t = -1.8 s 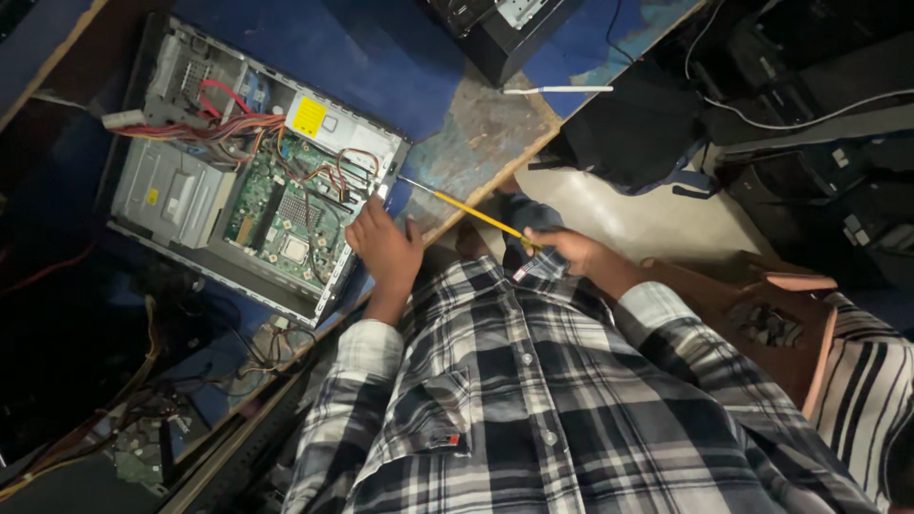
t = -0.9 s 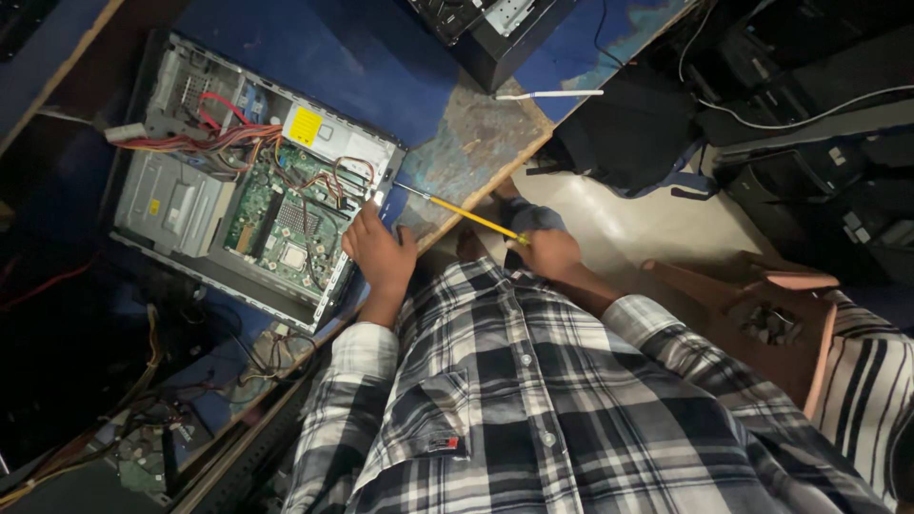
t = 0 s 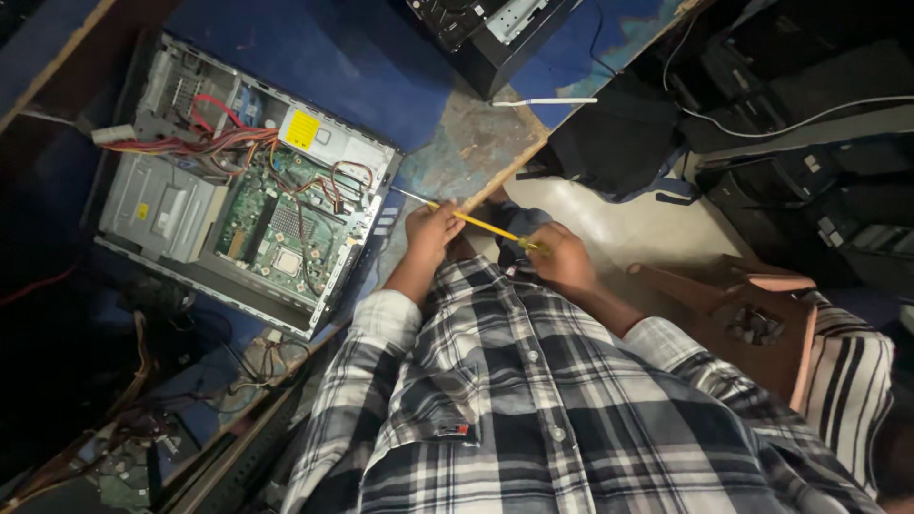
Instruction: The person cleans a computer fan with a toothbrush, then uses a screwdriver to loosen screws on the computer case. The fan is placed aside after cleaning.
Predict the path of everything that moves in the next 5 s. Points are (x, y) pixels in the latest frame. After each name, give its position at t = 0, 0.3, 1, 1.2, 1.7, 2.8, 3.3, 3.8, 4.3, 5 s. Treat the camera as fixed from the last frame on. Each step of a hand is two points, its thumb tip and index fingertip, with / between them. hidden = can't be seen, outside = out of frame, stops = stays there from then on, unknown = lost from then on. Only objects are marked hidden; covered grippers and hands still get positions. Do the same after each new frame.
long yellow screwdriver: (478, 223) (475, 230) (478, 229) (480, 234) (481, 235) (496, 228) (445, 256) (423, 265) (439, 247) (449, 242)
left hand: (450, 200)/(450, 204) (443, 207)/(445, 201) (442, 210)/(434, 198) (442, 204)/(438, 206) (440, 210)/(426, 195) (434, 198)/(448, 194) (410, 246)/(423, 241) (395, 263)/(408, 255) (420, 240)/(434, 236) (391, 228)/(408, 219)
right hand: (531, 255)/(533, 243) (532, 256)/(534, 261) (527, 262)/(529, 269) (534, 271)/(534, 266) (532, 261)/(527, 270) (555, 253)/(558, 257) (456, 183)/(448, 166) (458, 176)/(444, 166) (585, 93)/(586, 94) (495, 243)/(492, 213)

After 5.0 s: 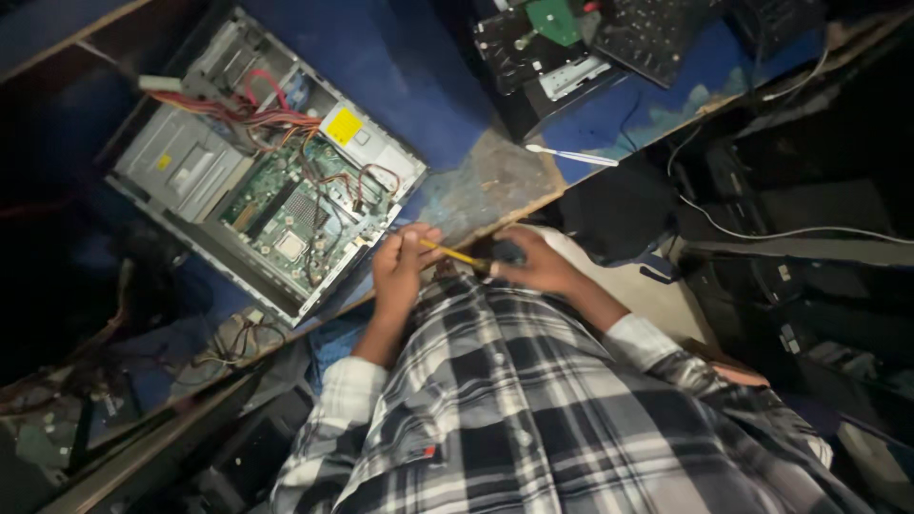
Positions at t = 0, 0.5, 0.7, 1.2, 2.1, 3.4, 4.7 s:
long yellow screwdriver: (460, 257) (471, 250) (479, 254) (484, 248) (481, 250) (476, 232) (487, 238)
left hand: (410, 233)/(426, 229) (430, 216)/(438, 217) (444, 211)/(448, 211) (449, 205)/(452, 209) (445, 205)/(447, 213) (408, 239)/(364, 199) (477, 223)/(474, 229)
right hand: (501, 266)/(503, 238) (506, 286)/(516, 289) (512, 290)/(513, 295) (521, 277)/(518, 286) (524, 270)/(519, 286) (507, 257)/(519, 276) (514, 273)/(525, 266)

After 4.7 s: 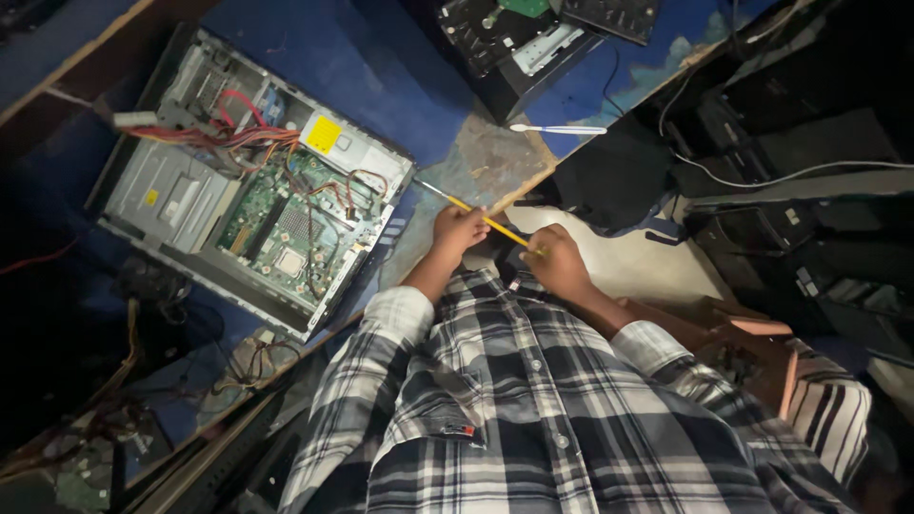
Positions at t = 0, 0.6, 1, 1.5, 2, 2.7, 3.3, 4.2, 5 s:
long yellow screwdriver: (493, 224) (498, 222) (497, 232) (495, 236) (517, 243) (540, 260) (540, 268) (537, 257) (449, 133)
left hand: (481, 210)/(478, 216) (474, 207)/(471, 207) (472, 213)/(461, 197) (462, 211)/(457, 200) (427, 188)/(429, 182) (430, 189)/(435, 178) (425, 192)/(430, 182) (425, 191)/(433, 188) (481, 232)/(483, 236)
right hand: (525, 257)/(536, 249) (546, 265)/(553, 257) (554, 256)/(542, 277) (534, 273)/(539, 265) (553, 290)/(551, 292) (578, 310)/(574, 309) (578, 314)/(574, 316) (572, 307)/(569, 306) (480, 180)/(486, 170)

